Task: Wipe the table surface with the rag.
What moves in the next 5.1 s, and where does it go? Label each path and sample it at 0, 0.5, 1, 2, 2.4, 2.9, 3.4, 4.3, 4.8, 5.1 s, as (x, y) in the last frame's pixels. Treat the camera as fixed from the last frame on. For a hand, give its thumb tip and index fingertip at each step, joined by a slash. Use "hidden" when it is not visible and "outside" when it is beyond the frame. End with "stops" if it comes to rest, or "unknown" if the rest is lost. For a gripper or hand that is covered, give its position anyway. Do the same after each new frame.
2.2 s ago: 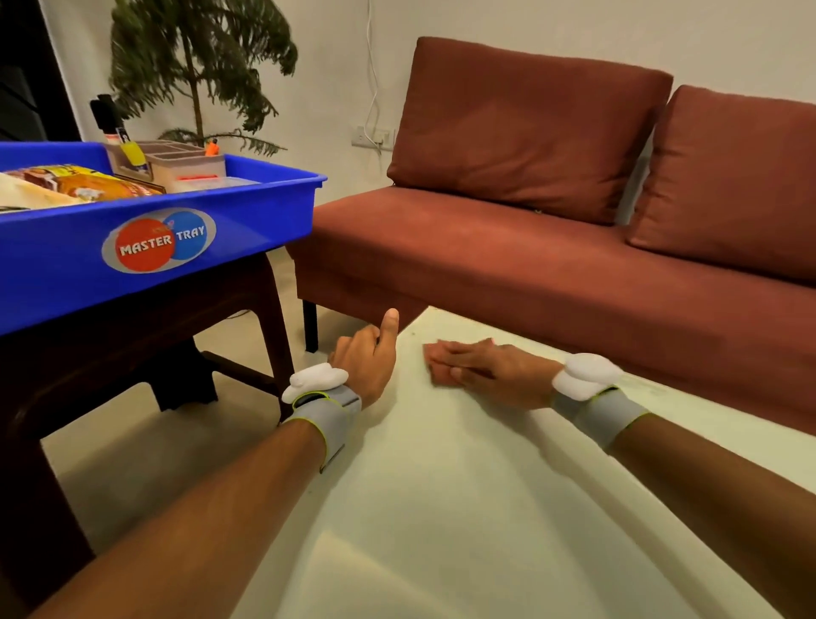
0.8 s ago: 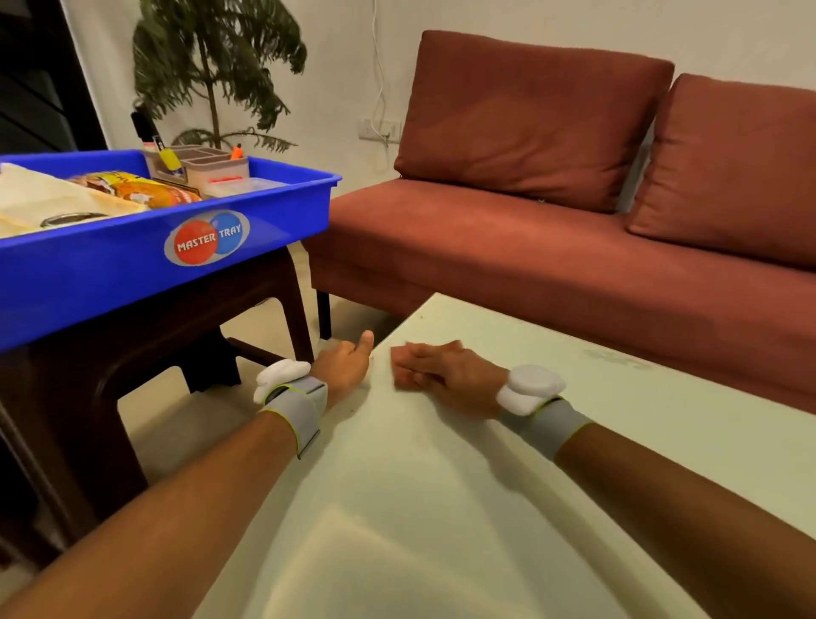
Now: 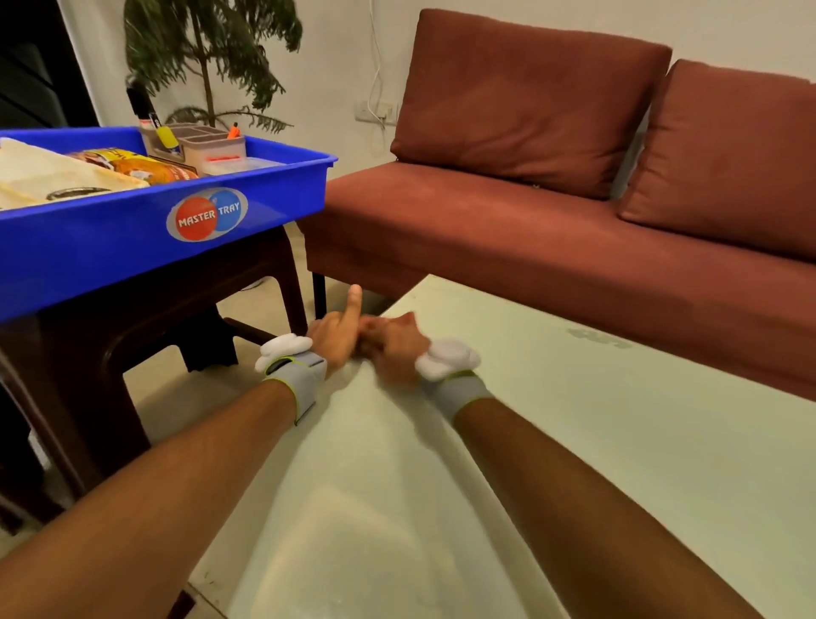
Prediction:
reddish-brown rag: (376, 331) (380, 333) (369, 369) (359, 415) (332, 414) (338, 447) (382, 429) (328, 465) (284, 467) (224, 588)
left hand: (357, 289)/(351, 315) (355, 297)/(353, 308) (359, 287)/(353, 315) (307, 312)/(322, 348) (319, 299)/(324, 363) (271, 324)/(312, 381) (260, 340)/(300, 387) (221, 354)/(281, 414) (212, 348)/(272, 417) (269, 360)/(284, 413)
right hand: (370, 344)/(358, 341) (380, 352)/(368, 343) (381, 383)/(364, 381) (363, 420)/(344, 399) (341, 428)/(317, 412) (361, 445)/(336, 417) (384, 438)/(360, 402) (317, 472)/(304, 431) (287, 477)/(262, 447) (258, 605)/(213, 569)

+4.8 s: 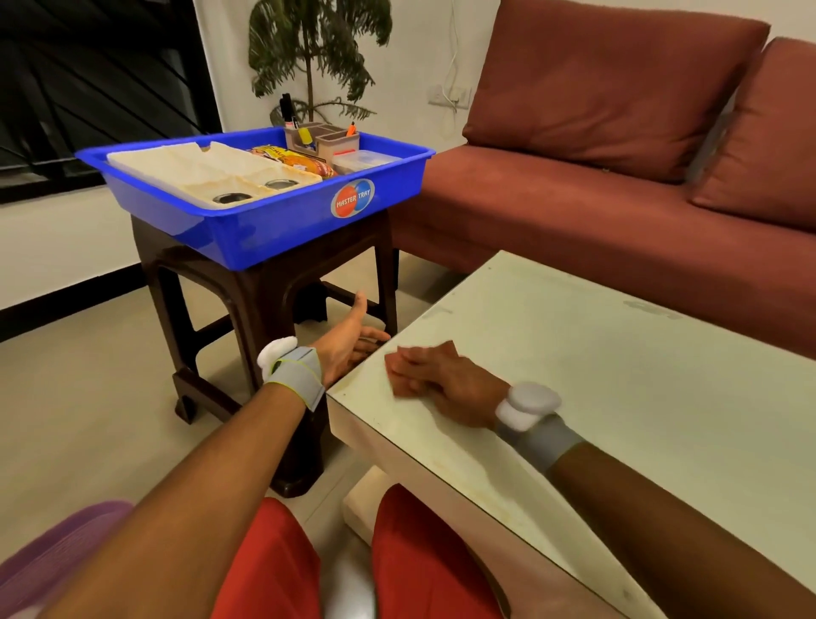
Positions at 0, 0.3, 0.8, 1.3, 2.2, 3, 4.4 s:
reddish-brown rag: (412, 370) (392, 423) (480, 430) (529, 440) (515, 375) (453, 369) (494, 322)
left hand: (363, 291)/(393, 344) (401, 301)/(403, 341) (434, 355)/(440, 349) (437, 357)/(444, 344) (431, 339)/(426, 309) (431, 337)/(425, 310) (477, 309)/(467, 290)
right hand: (415, 375)/(396, 357) (412, 432)/(384, 413) (490, 453)/(460, 427) (518, 453)/(497, 414) (517, 380)/(505, 366) (453, 375)/(435, 353) (493, 332)/(474, 318)

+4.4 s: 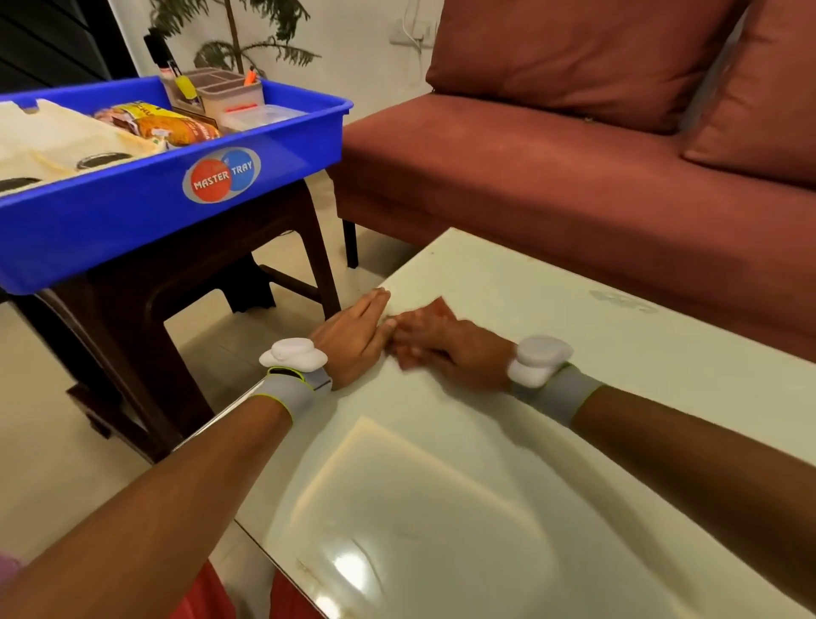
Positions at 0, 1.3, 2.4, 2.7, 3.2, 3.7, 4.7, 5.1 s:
reddish-brown rag: (418, 333) (465, 262) (510, 292) (512, 265) (466, 298) (470, 301) (432, 336) (499, 345)
left hand: (396, 318)/(389, 288) (423, 291)/(412, 284) (429, 297)/(444, 281) (430, 298)/(444, 282) (421, 297)/(440, 282) (419, 290)/(441, 277) (387, 334)/(413, 318) (407, 336)/(433, 323)
right hand: (416, 346)/(395, 328) (461, 276)/(447, 263) (511, 295)/(496, 274) (498, 277)/(489, 265) (460, 309)/(445, 290) (465, 317)/(458, 290) (441, 364)/(426, 354) (496, 359)/(483, 333)

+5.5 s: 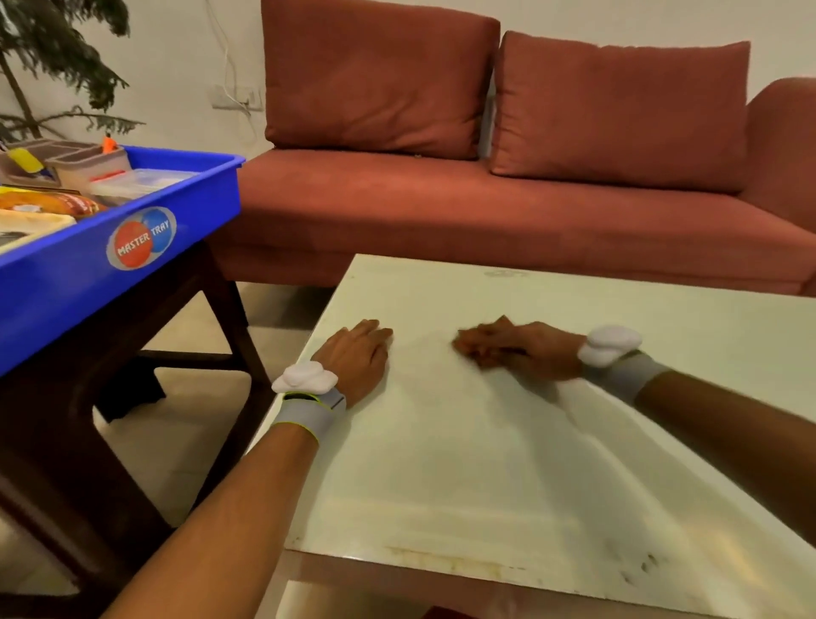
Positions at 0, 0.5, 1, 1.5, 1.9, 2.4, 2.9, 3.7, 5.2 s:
reddish-brown rag: (483, 343) (441, 391) (472, 411) (488, 419) (425, 484) (456, 525) (554, 508) (483, 476) (457, 365)
left hand: (381, 342)/(389, 327) (385, 339)/(390, 333) (399, 349)/(404, 330) (392, 373)/(393, 365) (390, 377)/(391, 371) (415, 397)/(406, 371) (432, 384)/(417, 364) (429, 381)/(419, 367) (439, 373)/(418, 369)
right hand: (480, 351)/(455, 336) (452, 405)/(417, 390) (482, 411)/(450, 385) (494, 433)/(462, 404) (448, 497)/(407, 475) (490, 527)/(448, 504) (581, 527)/(535, 503) (506, 493)/(471, 478) (472, 383)/(445, 367)

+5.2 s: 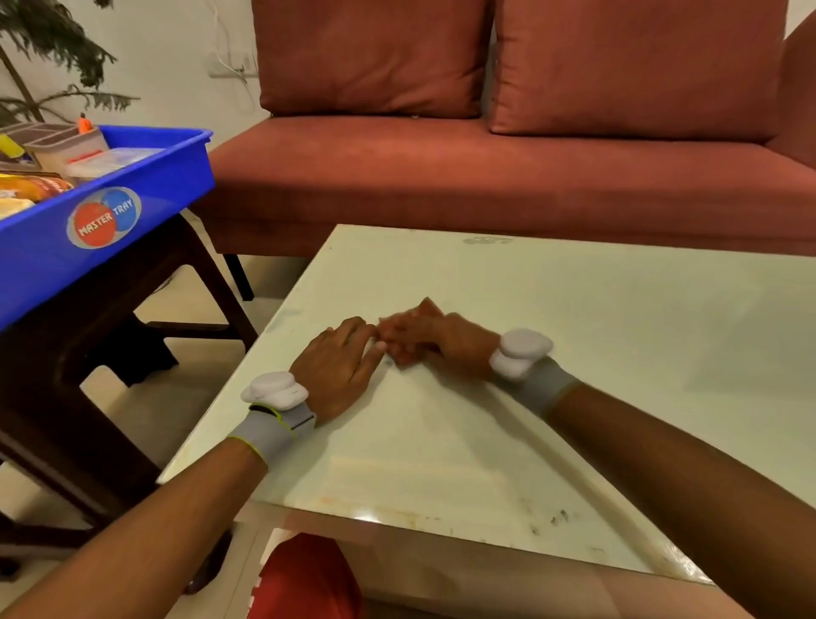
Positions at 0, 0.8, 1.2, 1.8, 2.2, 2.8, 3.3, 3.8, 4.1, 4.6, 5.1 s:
reddish-brown rag: (408, 333) (439, 272) (450, 269) (432, 249) (448, 242) (413, 235) (451, 254) (469, 261) (474, 247) (470, 250) (441, 280)
left hand: (384, 341)/(376, 338) (402, 261)/(396, 284) (403, 275)/(397, 270) (403, 261)/(396, 267) (397, 266)/(396, 252) (405, 266)/(402, 260) (418, 272)/(423, 258) (416, 273)/(424, 259) (417, 270)/(425, 259) stops
right hand: (421, 350)/(398, 335) (436, 278)/(419, 272) (445, 270)/(430, 262) (430, 257)/(415, 250) (444, 244)/(432, 237) (422, 246)/(409, 238) (453, 255)/(441, 246) (479, 265)/(464, 256) (473, 252)/(466, 249) (461, 259)/(453, 262) (435, 282)/(426, 277)

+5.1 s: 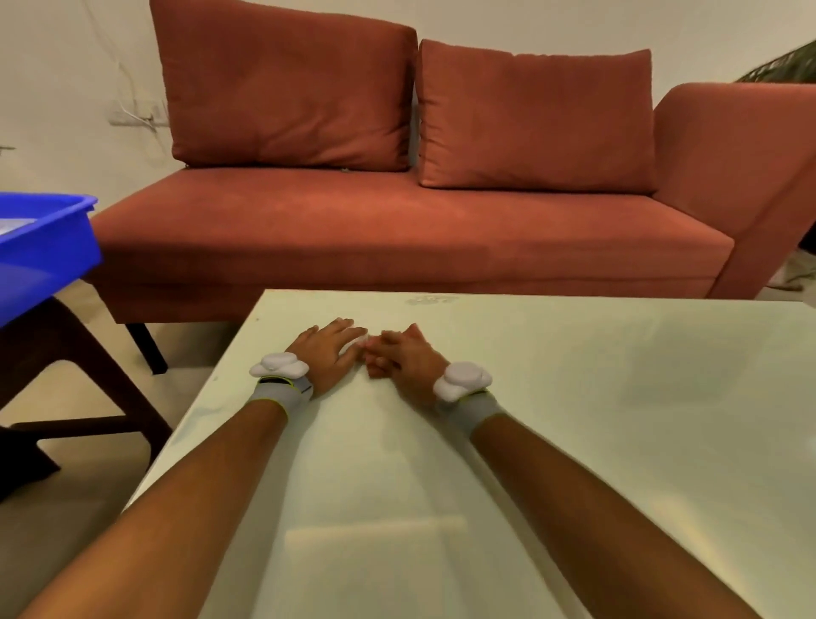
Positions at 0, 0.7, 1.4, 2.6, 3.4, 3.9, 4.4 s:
reddish-brown rag: (386, 354) (452, 421) (476, 382) (372, 498) (460, 504) (487, 557) (512, 555)
left hand: (364, 343)/(365, 333) (360, 377)/(362, 368) (363, 421)/(365, 409) (365, 428)/(366, 405) (387, 482)/(391, 440) (388, 488)/(390, 445) (446, 481)/(441, 441)
right hand: (380, 358)/(370, 351) (461, 419)/(436, 399) (467, 383)/(465, 392) (381, 516)/(364, 500) (469, 511)/(446, 487) (486, 577)/(460, 550) (519, 573)/(484, 539)

